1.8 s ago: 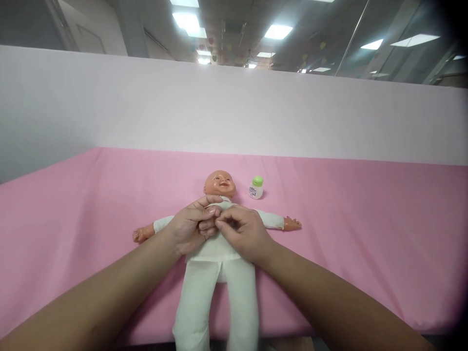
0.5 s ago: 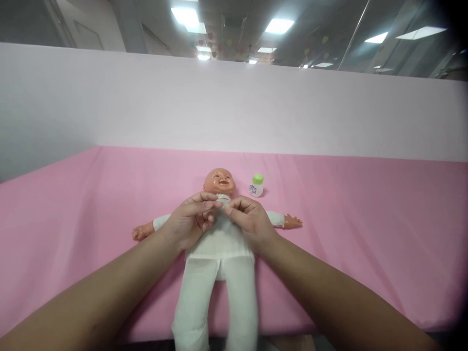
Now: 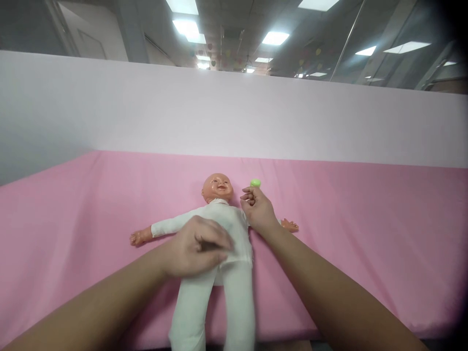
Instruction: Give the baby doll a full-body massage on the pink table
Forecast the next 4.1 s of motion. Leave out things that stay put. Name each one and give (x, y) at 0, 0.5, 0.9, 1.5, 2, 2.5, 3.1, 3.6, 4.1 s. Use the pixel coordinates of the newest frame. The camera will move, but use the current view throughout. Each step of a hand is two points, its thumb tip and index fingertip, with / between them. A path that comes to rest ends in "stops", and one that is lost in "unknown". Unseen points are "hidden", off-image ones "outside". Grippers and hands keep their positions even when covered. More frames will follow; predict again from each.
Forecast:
left hand: (228, 255)/(237, 252) (223, 236)/(230, 217) (208, 209)/(210, 212) (208, 208)/(212, 209) (247, 295)/(265, 280) (208, 209)/(212, 205) (203, 207)/(206, 200) (237, 268)/(251, 268) (199, 208)/(202, 214)
right hand: (242, 201)/(242, 194) (239, 207)/(235, 207) (206, 293)/(187, 265) (221, 228)/(218, 208) (235, 204)/(235, 211) (228, 215)/(224, 209) (217, 242)/(211, 217) (243, 207)/(239, 200) (234, 214)/(223, 207)

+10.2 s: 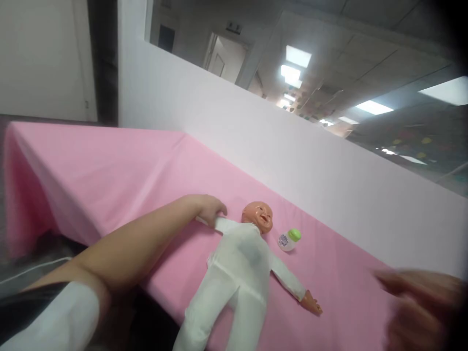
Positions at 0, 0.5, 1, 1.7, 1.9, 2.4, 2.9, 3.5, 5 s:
left hand: (213, 229)/(227, 216) (216, 206)/(212, 199) (218, 206)/(220, 199) (225, 194)/(221, 197) (222, 195)/(218, 197) (221, 193)/(214, 194) (218, 196)/(218, 193) (220, 194)/(216, 195) (217, 198)/(218, 196)

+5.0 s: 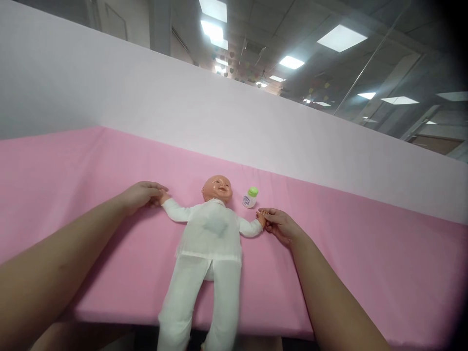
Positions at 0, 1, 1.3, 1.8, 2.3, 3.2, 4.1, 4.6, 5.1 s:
right hand: (264, 216)/(260, 212) (263, 210)/(263, 219) (264, 213)/(261, 210) (267, 214)/(264, 210) (265, 209)/(264, 217) (264, 213)/(263, 214) (266, 218)/(264, 215) (268, 208)/(270, 218) (272, 214)/(269, 210)

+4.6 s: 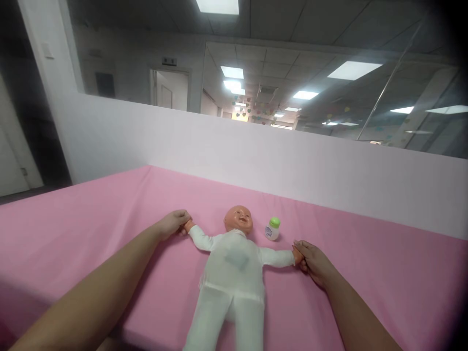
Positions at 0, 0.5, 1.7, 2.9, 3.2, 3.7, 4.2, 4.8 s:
right hand: (293, 240)/(297, 252) (298, 247)/(294, 242) (278, 237)/(281, 229) (280, 241)/(286, 236) (273, 243)/(281, 223) (265, 255)/(251, 241) (277, 247)/(277, 239) (261, 273)/(250, 264)

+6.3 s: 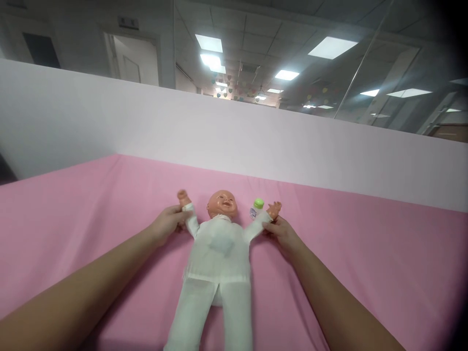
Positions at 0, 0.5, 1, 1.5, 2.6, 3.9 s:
left hand: (194, 214)/(192, 218) (192, 213)/(189, 222) (200, 238)/(203, 231) (204, 242)/(208, 234) (202, 240)/(207, 229) (196, 225)/(199, 218)
right hand: (261, 224)/(260, 218) (264, 226)/(266, 222) (255, 236)/(251, 222) (244, 245)/(238, 229) (245, 243)/(240, 230) (254, 230)/(255, 215)

